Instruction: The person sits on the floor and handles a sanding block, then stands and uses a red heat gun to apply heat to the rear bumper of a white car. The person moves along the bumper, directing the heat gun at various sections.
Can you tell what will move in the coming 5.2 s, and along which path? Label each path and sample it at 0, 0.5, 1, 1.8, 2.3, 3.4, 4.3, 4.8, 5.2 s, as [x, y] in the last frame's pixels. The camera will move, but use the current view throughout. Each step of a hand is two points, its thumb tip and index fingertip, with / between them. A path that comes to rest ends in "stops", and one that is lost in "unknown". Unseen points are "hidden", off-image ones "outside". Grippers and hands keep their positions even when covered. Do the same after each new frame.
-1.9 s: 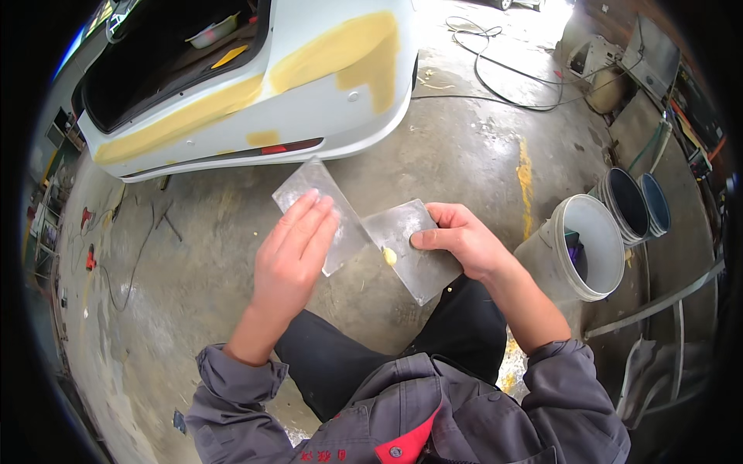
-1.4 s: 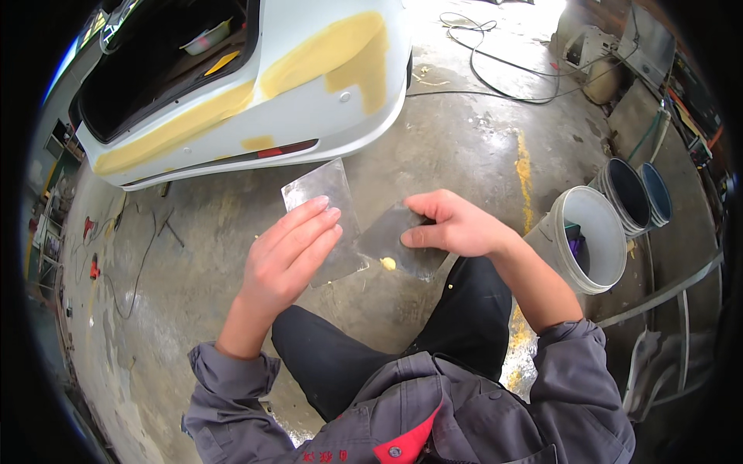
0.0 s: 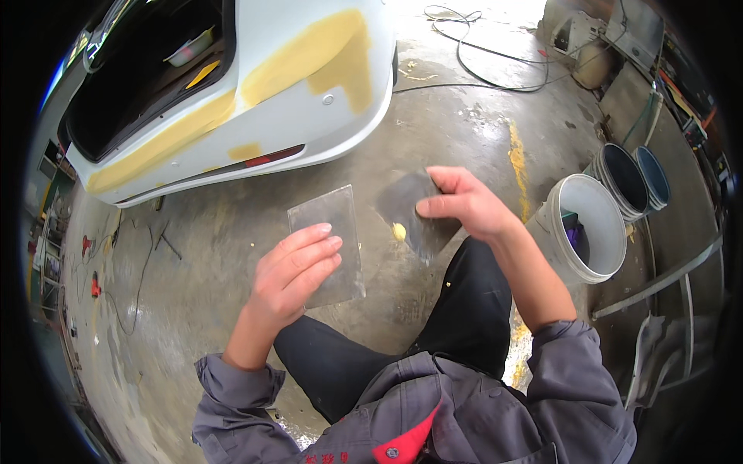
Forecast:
gray metal putty scraper: [329, 244] [309, 221] [367, 262] [389, 294] [429, 322] [355, 289] hidden hidden hidden
dark metal putty scraper: [418, 216] [392, 297] [414, 259] [431, 243] [414, 241] [378, 260] hidden hidden hidden
left hand: [328, 268]/[332, 254] [304, 233]/[306, 213] [341, 255]/[361, 248] [341, 263]/[379, 256] [400, 300]/[415, 292] [365, 295]/[357, 272] unknown
right hand: [420, 206]/[403, 194] [404, 292]/[398, 285] [407, 275]/[400, 255] [433, 222]/[420, 220] [405, 218]/[379, 252] [389, 258]/[383, 246] unknown

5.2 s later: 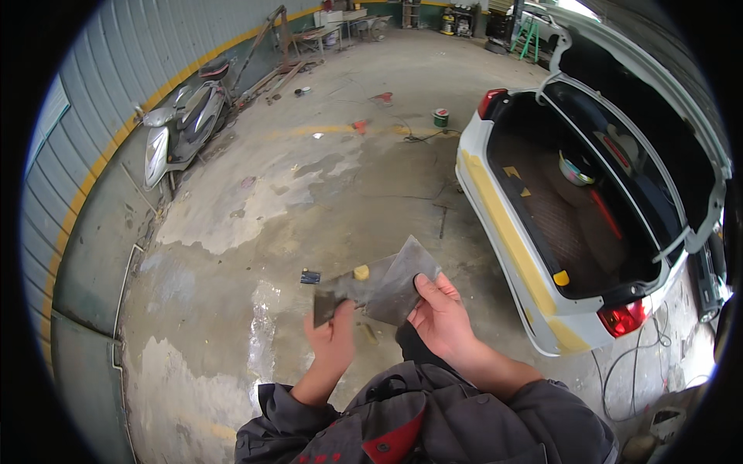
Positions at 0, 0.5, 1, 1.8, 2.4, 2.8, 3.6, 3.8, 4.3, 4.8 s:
gray metal putty scraper: [342, 295] [321, 176] [290, 113] [308, 76] [297, 68] [310, 88] [319, 89] [327, 81] [355, 61] [371, 57]
dark metal putty scraper: [401, 283] [343, 135] [308, 90] [325, 78] [302, 67] [314, 90] [322, 92] [331, 84] [352, 64] [377, 58]
red heat gun: [360, 125] [360, 125] [360, 125] [360, 125] [360, 125] [360, 125] [361, 119] [361, 113] [358, 94] [338, 46]
left hand: [346, 302]/[344, 287] [315, 178]/[319, 182] [296, 115]/[291, 110] [302, 71]/[309, 75] [293, 64]/[296, 68] [309, 84]/[309, 89] [321, 86]/[319, 91] [328, 78]/[328, 83] [356, 57]/[359, 61] [375, 52]/[378, 56]
right hand: [422, 278]/[413, 265] [346, 140]/[345, 130] [319, 99]/[307, 86] [328, 73]/[327, 76] [358, 72]/[358, 75] [362, 118]/[364, 119] [359, 122]/[362, 123] [356, 114]/[360, 117] [349, 98]/[350, 99] [333, 56]/[333, 55]

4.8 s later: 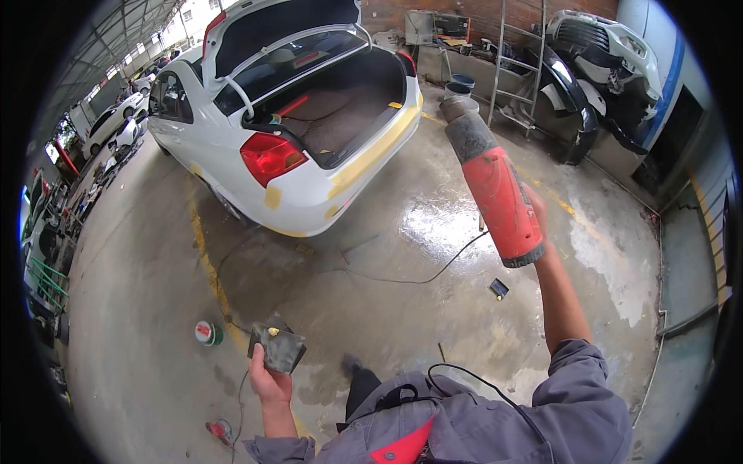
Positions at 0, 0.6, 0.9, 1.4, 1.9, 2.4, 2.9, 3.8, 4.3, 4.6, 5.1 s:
gray metal putty scraper: [276, 348] [272, 238] [277, 224] [344, 236] [365, 258] [368, 260] [371, 255] [373, 248] [376, 248] stops
dark metal putty scraper: [279, 326] [274, 219] [282, 209] [335, 230] [354, 253] [356, 254] [360, 249] [362, 243] [364, 242] stops
red heat gun: [496, 189] [415, 130] [399, 94] [409, 133] [411, 166] [413, 181] [417, 187] [415, 187] [420, 195] [420, 195] [421, 188]
left hand: [257, 346]/[266, 332] [253, 231]/[264, 228] [262, 217]/[270, 217] [328, 231]/[331, 236] [350, 255]/[351, 262] [356, 261]/[357, 262] [357, 255]/[357, 257] [361, 249]/[360, 249] [363, 248]/[362, 249] [363, 246]/[362, 247] [363, 242]/[362, 244]
right hand: [502, 203]/[507, 190] [440, 138]/[438, 129] [423, 95]/[418, 85] [423, 136]/[416, 132] [425, 165]/[422, 168] [427, 180]/[425, 181] [430, 187]/[428, 186] [428, 186]/[430, 188] [432, 195]/[433, 193] [434, 195]/[433, 196] [434, 187]/[437, 186]

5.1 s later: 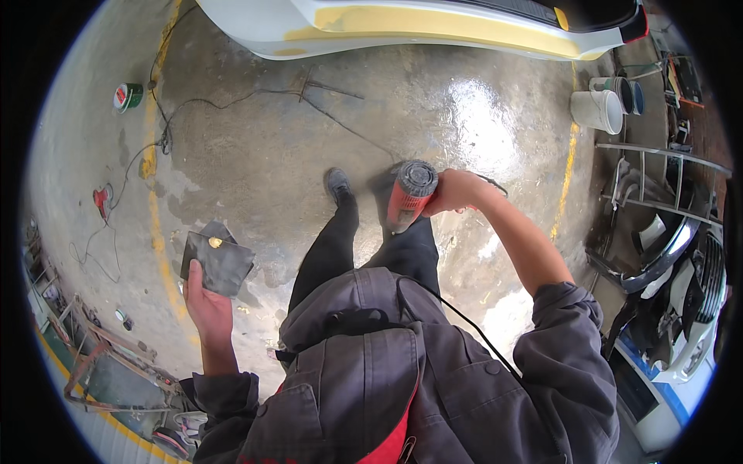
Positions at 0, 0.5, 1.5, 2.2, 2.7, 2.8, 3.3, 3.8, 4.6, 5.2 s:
gray metal putty scraper: [217, 263] [217, 257] [215, 257] [215, 253] [213, 253] [212, 252] [213, 251] [213, 250] [232, 232] [317, 283]
dark metal putty scraper: [216, 231] [216, 224] [214, 224] [214, 219] [211, 220] [210, 218] [210, 217] [211, 215] [258, 234] [338, 287]
red heat gun: [410, 195] [408, 189] [410, 191] [411, 192] [413, 185] [412, 188] [407, 190] [410, 196] [477, 71] [441, 33]
left hand: [190, 262]/[200, 244] [190, 256]/[201, 239] [188, 258]/[198, 238] [187, 251]/[197, 233] [185, 253]/[196, 234] [185, 252]/[196, 234] [184, 250]/[195, 233] [185, 249]/[196, 231] [208, 236]/[212, 221] [298, 295]/[301, 284]
right hand: [427, 214]/[439, 207] [424, 213]/[435, 204] [426, 214]/[437, 204] [428, 213]/[440, 208] [428, 208]/[441, 201] [426, 210]/[438, 203] [421, 217]/[431, 206] [425, 216]/[433, 209] [487, 110]/[488, 90] [461, 58]/[456, 45]

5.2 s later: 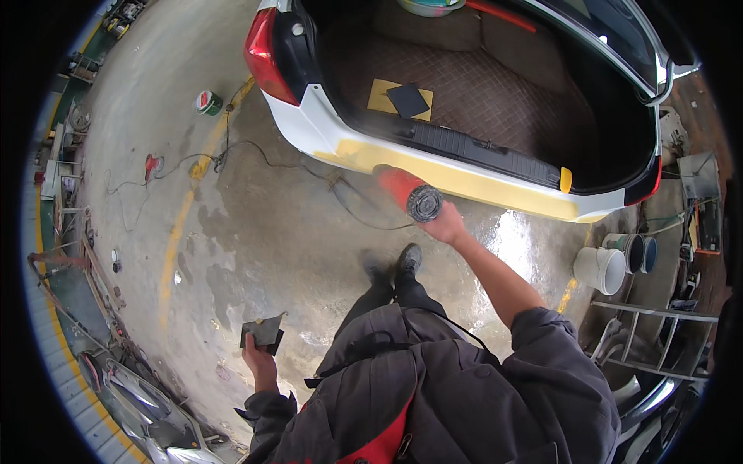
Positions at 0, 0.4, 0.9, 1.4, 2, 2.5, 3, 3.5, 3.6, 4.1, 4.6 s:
gray metal putty scraper: [262, 332] [257, 328] [264, 325] [282, 313] [319, 325] [329, 338] [324, 340] [313, 342] [312, 343] [300, 351] [282, 355]
dark metal putty scraper: [275, 342] [269, 338] [274, 336] [293, 324] [332, 334] [342, 346] [337, 350] [326, 351] [325, 352] [314, 359] [297, 364]
red heat gun: [409, 193] [367, 189] [389, 190] [483, 215] [573, 230] [584, 239] [575, 240] [563, 237] [561, 234] [537, 226] [493, 211]
left hand: [247, 332]/[253, 327] [244, 329]/[249, 324] [251, 326]/[259, 322] [268, 314]/[275, 308] [307, 329]/[313, 322] [316, 341]/[322, 334] [311, 344]/[316, 336] [301, 346]/[306, 338] [299, 347]/[305, 339] [288, 355]/[294, 348] [270, 360]/[276, 354]
right hand: [414, 218]/[420, 204] [381, 209]/[390, 198] [411, 208]/[413, 200] [492, 235]/[496, 227] [560, 247]/[561, 249] [570, 252]/[571, 253] [561, 255]/[563, 255] [550, 255]/[553, 255] [547, 254]/[550, 254] [526, 251]/[528, 248] [487, 237]/[489, 235]

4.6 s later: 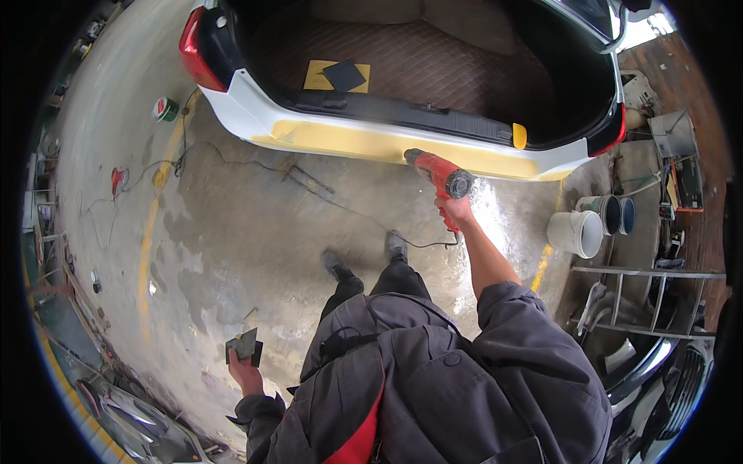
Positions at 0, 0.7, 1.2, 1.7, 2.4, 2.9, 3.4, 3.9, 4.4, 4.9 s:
gray metal putty scraper: [241, 345] [230, 357] [228, 363] [226, 363] [225, 359] [226, 365] [233, 371] [236, 363] [236, 349] [246, 340]
dark metal putty scraper: [257, 353] [244, 364] [241, 369] [240, 368] [239, 364] [240, 371] [246, 377] [249, 369] [250, 357] [260, 349]
red heat gun: [441, 174] [362, 157] [328, 149] [318, 141] [325, 152] [279, 186] [271, 188] [297, 196] [337, 205] [383, 211]
left hand: [230, 350]/[236, 344] [218, 362]/[226, 357] [216, 367]/[223, 362] [215, 368]/[220, 361] [214, 363]/[220, 357] [215, 368]/[222, 362] [222, 374]/[228, 368] [225, 365]/[232, 361] [225, 350]/[231, 346] [234, 340]/[240, 336]
right hand: [437, 202]/[439, 200] [366, 186]/[369, 185] [335, 178]/[337, 175] [321, 171]/[323, 165] [328, 177]/[332, 173] [303, 198]/[303, 187] [299, 196]/[297, 187] [324, 204]/[321, 196] [363, 213]/[361, 205] [408, 219]/[407, 212]

